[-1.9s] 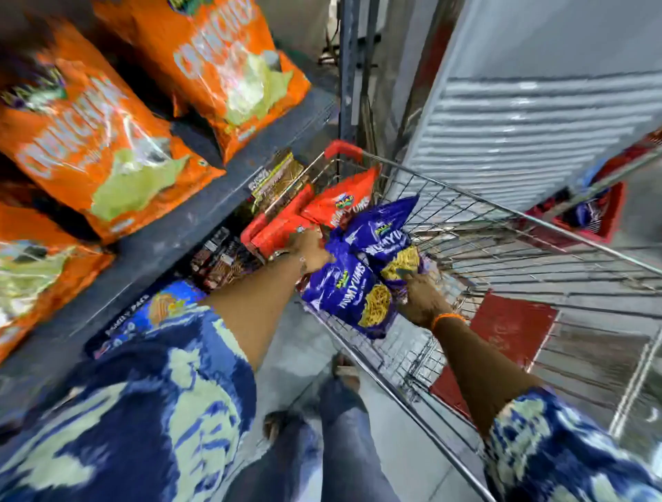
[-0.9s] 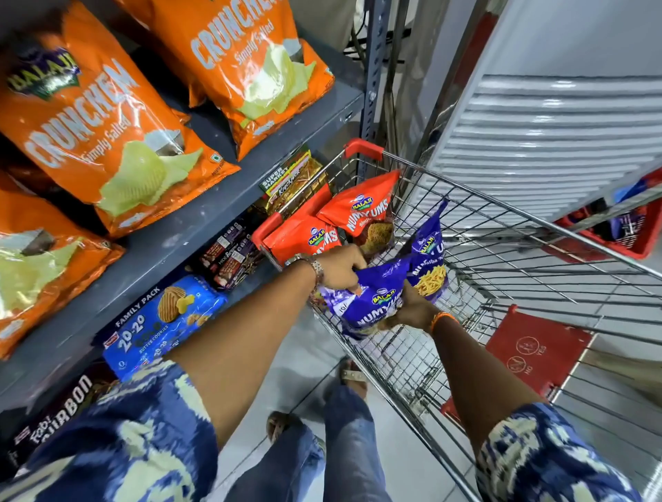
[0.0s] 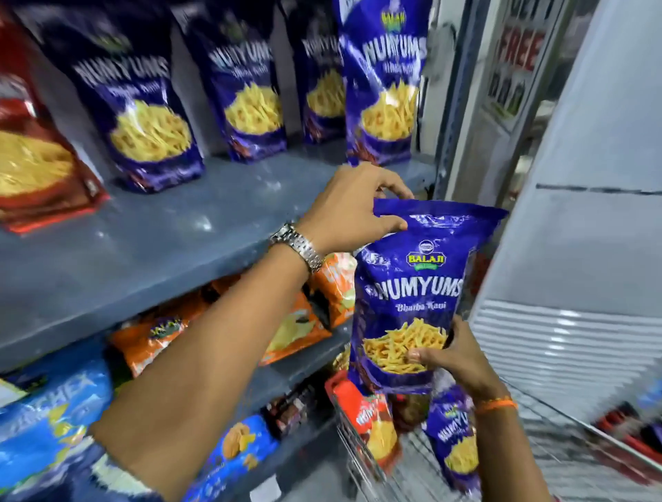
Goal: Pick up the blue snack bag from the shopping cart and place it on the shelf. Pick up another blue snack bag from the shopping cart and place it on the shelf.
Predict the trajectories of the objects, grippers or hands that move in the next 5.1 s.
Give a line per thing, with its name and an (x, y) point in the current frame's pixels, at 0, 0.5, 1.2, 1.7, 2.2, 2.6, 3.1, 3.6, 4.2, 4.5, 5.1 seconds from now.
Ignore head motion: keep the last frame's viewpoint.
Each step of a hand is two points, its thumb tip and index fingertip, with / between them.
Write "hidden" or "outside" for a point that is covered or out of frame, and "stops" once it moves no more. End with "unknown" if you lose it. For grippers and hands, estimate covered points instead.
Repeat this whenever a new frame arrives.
blue Numyums snack bag: (412, 295) (300, 134) (263, 99) (261, 90) (246, 70) stops
blue Numyums snack bag: (454, 437) (454, 437) (454, 437) (454, 437) (454, 437) (454, 437) (445, 428) (440, 421) (415, 350) (377, 259) (135, 108)
left hand: (404, 221)/(408, 198) outside/(227, 28) outside/(179, 1) outside (375, 238)/(379, 230) (428, 396)/(420, 394) (417, 415)/(415, 417) (409, 390)/(399, 397) (381, 284)/(370, 292) (319, 155)/(292, 198) outside
right hand: (409, 362)/(411, 322) (316, 213)/(312, 186) (277, 136)/(278, 118) (296, 147)/(324, 115) (466, 359)/(469, 339) (474, 436)/(481, 428) (462, 456)/(467, 440) (457, 470)/(455, 440) (427, 413)/(428, 380) (391, 340)/(390, 301) (166, 179)/(190, 158)

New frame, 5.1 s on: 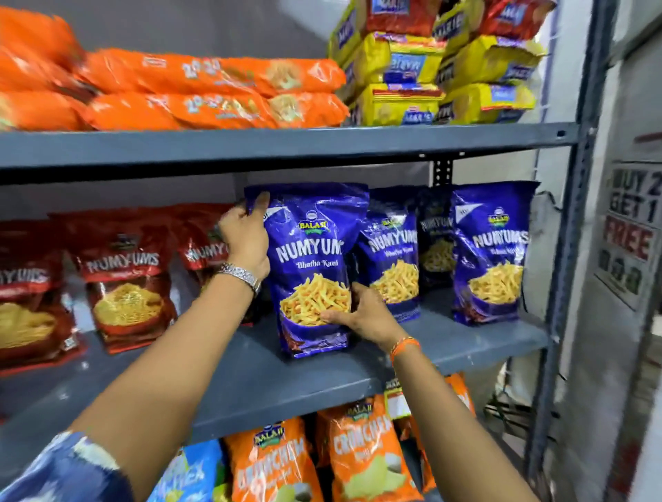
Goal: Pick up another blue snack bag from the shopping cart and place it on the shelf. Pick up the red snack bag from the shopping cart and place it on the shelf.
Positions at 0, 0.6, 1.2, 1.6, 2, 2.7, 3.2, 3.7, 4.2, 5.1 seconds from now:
red Numyums snack bag: outside outside outside outside outside outside outside outside (359, 481) (193, 287)
left hand: (269, 195)/(261, 213) (269, 202)/(265, 213) (292, 252)/(255, 242) (476, 489)/(462, 466) outside outside outside (403, 484)/(400, 481) (294, 383)/(290, 381) (148, 231)/(135, 251)
right hand: (319, 318)/(333, 302) (314, 313)/(324, 295) (389, 340)/(392, 301) outside outside outside outside outside outside (185, 333)/(209, 317)

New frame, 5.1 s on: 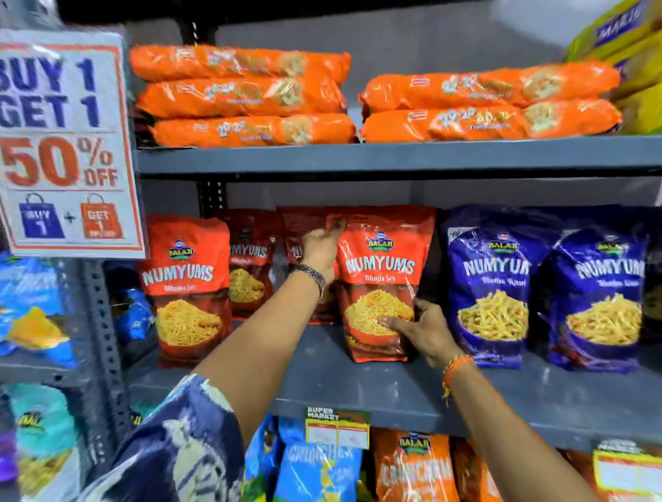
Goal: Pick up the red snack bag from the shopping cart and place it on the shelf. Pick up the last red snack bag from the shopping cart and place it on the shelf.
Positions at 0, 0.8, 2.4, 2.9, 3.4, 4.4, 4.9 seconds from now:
red Numyums snack bag: hidden hidden outside outside outside (478, 489) (298, 287)
left hand: (350, 228)/(340, 243) (344, 229)/(322, 224) outside outside outside (413, 347)/(405, 363) (264, 205)/(267, 233)
right hand: (379, 323)/(388, 313) (416, 356)/(435, 321) unknown

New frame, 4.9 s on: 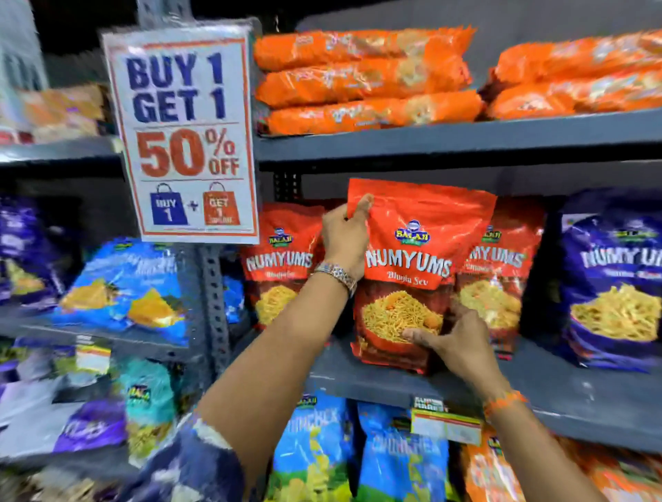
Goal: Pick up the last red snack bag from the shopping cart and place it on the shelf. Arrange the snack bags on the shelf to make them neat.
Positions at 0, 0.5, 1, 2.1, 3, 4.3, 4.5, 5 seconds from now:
blue Numyums snack bag: (612, 279) (612, 279) (612, 279) (612, 279) (612, 279) (636, 289) (639, 290) (656, 290)
red Numyums snack bag: (499, 274) (499, 274) (499, 274) (498, 288) stops
red Numyums snack bag: (408, 274) (392, 275) (384, 272) (376, 279) (363, 280) stops
left hand: (373, 190)/(370, 219) (353, 208)/(338, 209) (399, 317)/(341, 287) (393, 340)/(363, 308) (542, 364)/(527, 340) (627, 362)/(596, 331) (627, 364)/(599, 332) (637, 365)/(598, 331)
right hand: (401, 333)/(419, 312) (392, 321)/(418, 307) (417, 335)/(448, 310) (493, 356)/(511, 311) (654, 362)/outside outside outside outside

